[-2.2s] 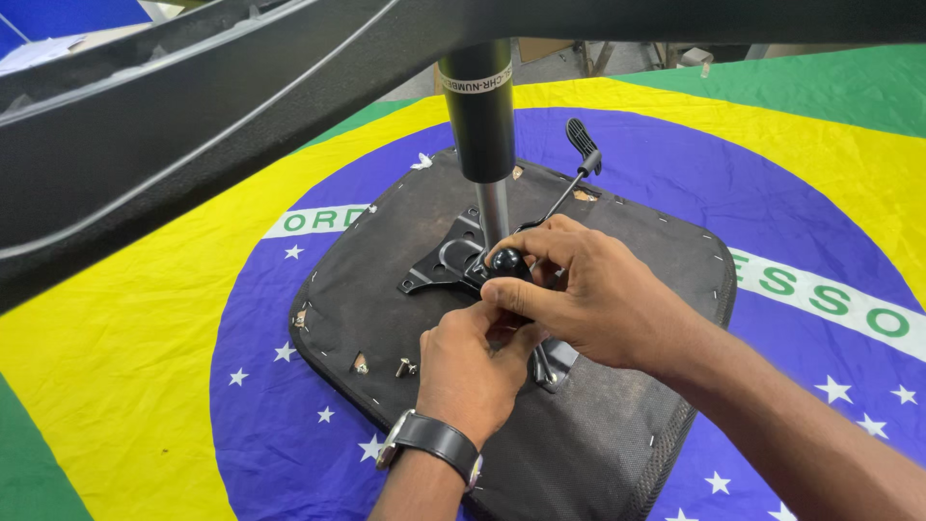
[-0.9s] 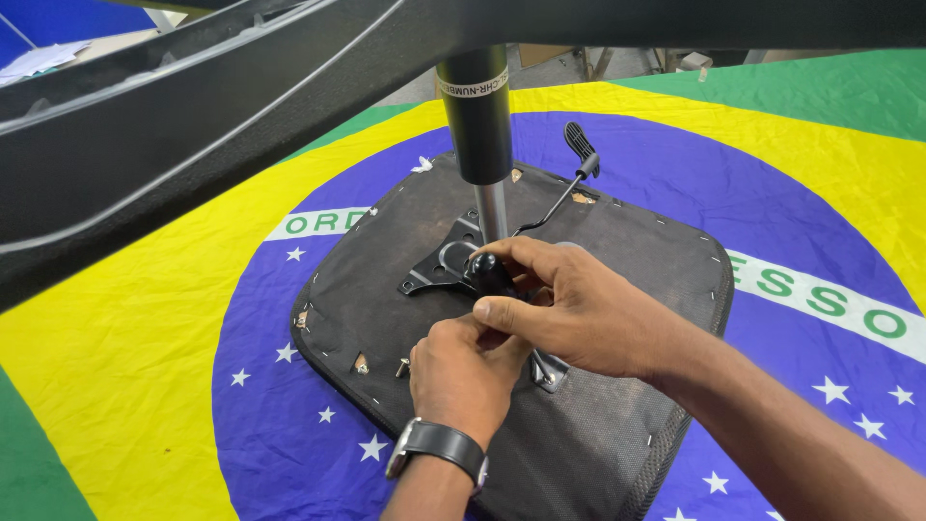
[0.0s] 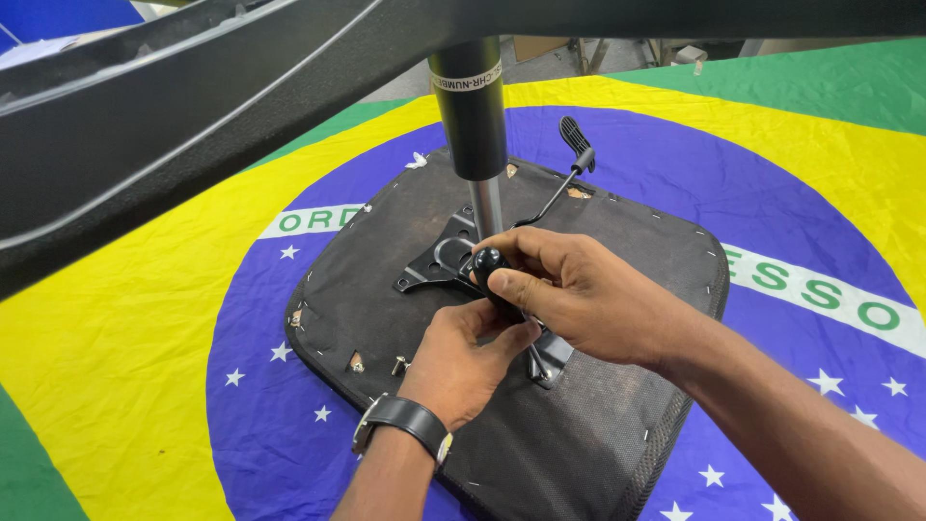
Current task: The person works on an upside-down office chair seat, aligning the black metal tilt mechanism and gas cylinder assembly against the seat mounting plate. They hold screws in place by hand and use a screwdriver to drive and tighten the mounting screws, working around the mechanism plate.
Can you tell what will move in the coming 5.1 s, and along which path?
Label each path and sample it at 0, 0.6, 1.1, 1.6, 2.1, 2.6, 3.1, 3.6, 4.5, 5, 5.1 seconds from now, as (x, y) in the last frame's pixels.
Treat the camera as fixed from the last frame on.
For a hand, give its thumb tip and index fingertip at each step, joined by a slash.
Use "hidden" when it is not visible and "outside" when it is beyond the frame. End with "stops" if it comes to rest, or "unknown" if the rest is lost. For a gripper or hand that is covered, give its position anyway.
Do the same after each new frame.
black-handled screwdriver: (508, 305) (518, 310) (514, 305) (520, 306) (528, 298) (537, 308) (533, 299) (526, 309) (537, 318) hidden hidden
left hand: (535, 325)/(528, 325) (558, 326)/(548, 313) (538, 330)/(546, 314) (559, 335)/(517, 328) (543, 321)/(546, 311) (573, 352)/(530, 333) (548, 377)/(545, 369) (551, 376)/(539, 372) (553, 376)/(536, 379) (556, 384)/(533, 386) (554, 387)/(529, 386)
right hand: (494, 279)/(475, 264) (491, 285)/(477, 264) (512, 273)/(486, 260) (480, 297)/(485, 268) (516, 264)/(491, 250) (498, 279)/(499, 252) (527, 256)/(509, 245) (490, 287)/(499, 251) (498, 269)/(545, 272) (509, 348)/(484, 302) (494, 337)/(480, 285)

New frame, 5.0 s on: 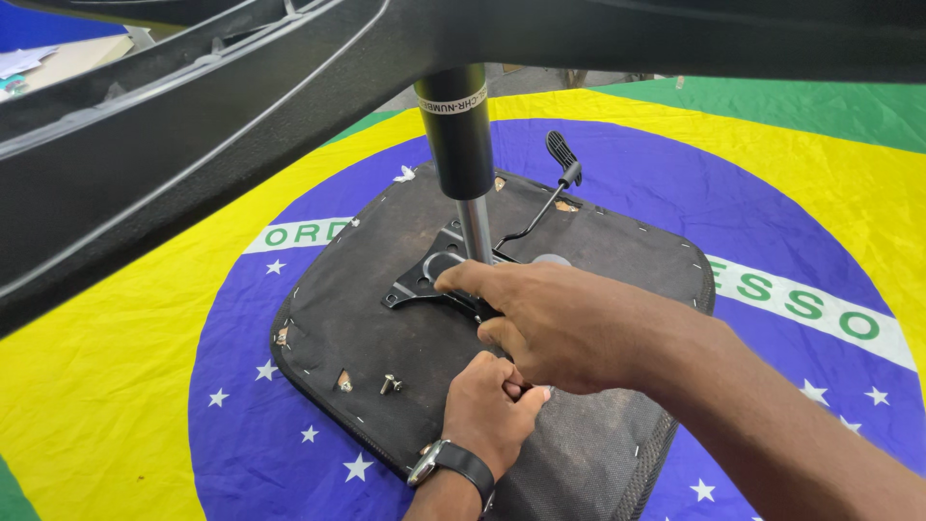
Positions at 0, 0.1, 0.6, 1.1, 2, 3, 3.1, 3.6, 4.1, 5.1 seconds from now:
left hand: (545, 394)/(522, 397) (543, 397)/(518, 397) (541, 388)/(522, 389) (543, 390)/(532, 378) (542, 388)/(534, 379) (538, 389)/(528, 384) (541, 385)/(524, 383) (541, 385)/(534, 376) (542, 387)/(525, 384) (549, 383)/(528, 382)
right hand: (497, 360)/(472, 314) (481, 350)/(466, 297) (477, 280)/(512, 259) (509, 296)/(495, 270) (523, 267)/(507, 245) (464, 278)/(483, 246) (475, 285)/(480, 257) (503, 274)/(490, 252) (461, 293)/(447, 262) (487, 280)/(479, 242)

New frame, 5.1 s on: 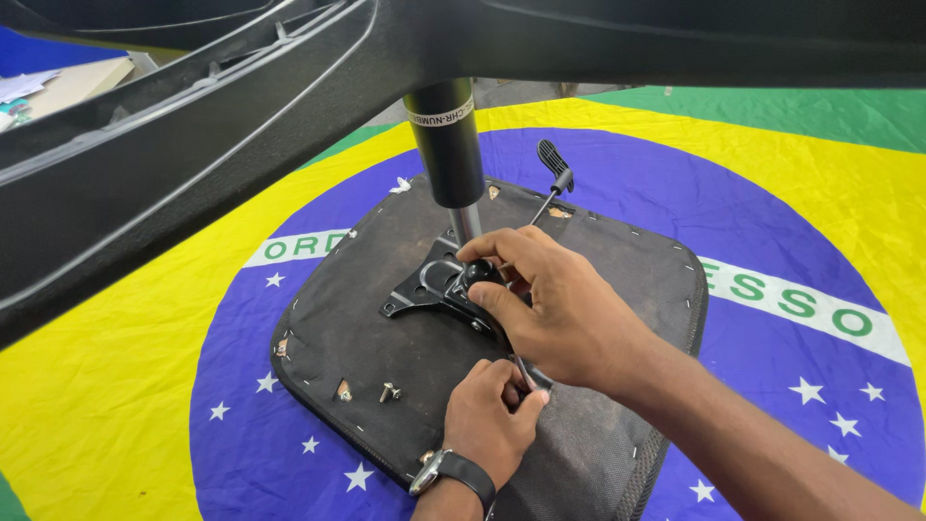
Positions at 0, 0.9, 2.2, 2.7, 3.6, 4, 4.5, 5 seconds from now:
black-handled screwdriver: (499, 323) (494, 329) (498, 325) (487, 297) (495, 326) (493, 301) (479, 309) (483, 311)
left hand: (544, 394)/(523, 394) (541, 398)/(518, 397) (535, 394)/(533, 376) (532, 395)/(522, 394) (540, 393)/(527, 385) (533, 391)/(527, 386) (536, 396)/(520, 393) (536, 400)/(522, 393)
right hand: (476, 295)/(468, 257) (457, 311)/(437, 272) (460, 290)/(437, 227) (456, 319)/(461, 256) (469, 305)/(444, 257) (444, 307)/(446, 255) (450, 324)/(422, 274) (459, 332)/(450, 280)

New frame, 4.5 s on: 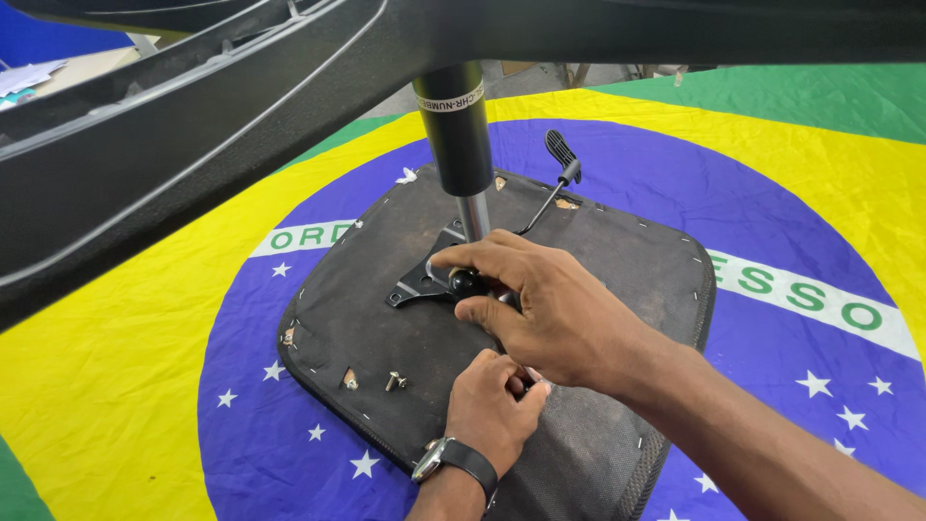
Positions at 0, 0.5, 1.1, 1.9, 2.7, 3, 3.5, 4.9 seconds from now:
black-handled screwdriver: (489, 300) (493, 302) (547, 311) (540, 314) (534, 340) (537, 340) (538, 345) (525, 343)
right hand: (461, 314)/(433, 263) (470, 322)/(461, 270) (528, 278)/(528, 225) (525, 292)/(522, 232) (512, 328)/(530, 315) (557, 354)/(544, 348) (518, 317)/(564, 313) (532, 344)/(539, 339)

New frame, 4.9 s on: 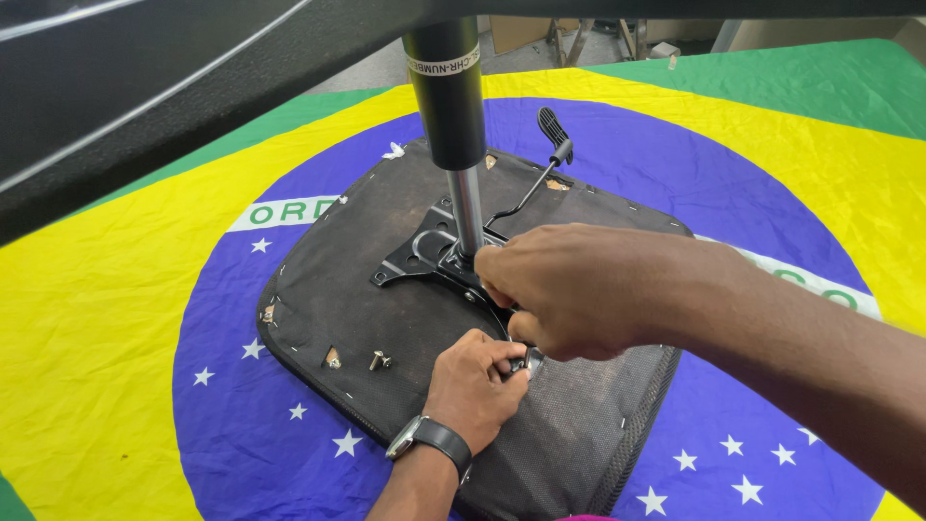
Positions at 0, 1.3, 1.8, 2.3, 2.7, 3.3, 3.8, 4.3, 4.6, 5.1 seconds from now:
black-handled screwdriver: (518, 321) (521, 310) (527, 323) (538, 304) (545, 313) (541, 303) (539, 315) (539, 305) (534, 315) (544, 330)
right hand: (527, 321)/(534, 316) (512, 322)/(493, 298) (512, 300)/(572, 321) (547, 317)/(532, 283) (518, 275)/(578, 295) (535, 286)/(572, 271) (543, 284)/(575, 273) (551, 293)/(546, 281) (529, 303)/(552, 280) (526, 293)/(577, 305)

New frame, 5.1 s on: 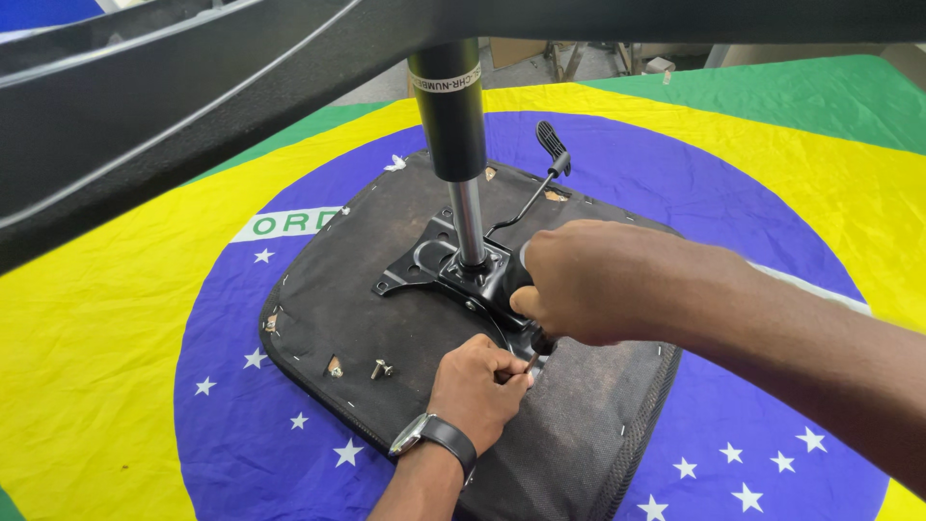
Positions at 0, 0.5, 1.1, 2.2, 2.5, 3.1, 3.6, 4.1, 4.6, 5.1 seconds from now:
black-handled screwdriver: (543, 340) (545, 346) (538, 346) (530, 348) (522, 335) (546, 317) (572, 313) (576, 291) (594, 277) (520, 225)
left hand: (532, 377)/(529, 371) (536, 373)/(535, 364) (531, 382)/(530, 369) (525, 386)/(526, 374) (524, 386)/(521, 378) (533, 381)/(524, 368) (541, 380)/(522, 370) (522, 350)/(499, 344) (522, 356)/(495, 371) (525, 357)/(504, 382)
right hand: (524, 304)/(574, 315) (559, 327)/(586, 308) (537, 331)/(595, 349) (510, 330)/(580, 358) (520, 362)/(564, 345) (531, 311)/(594, 302) (559, 290)/(620, 296) (535, 237)/(574, 242) (523, 216)/(543, 238) (504, 274)/(520, 248)

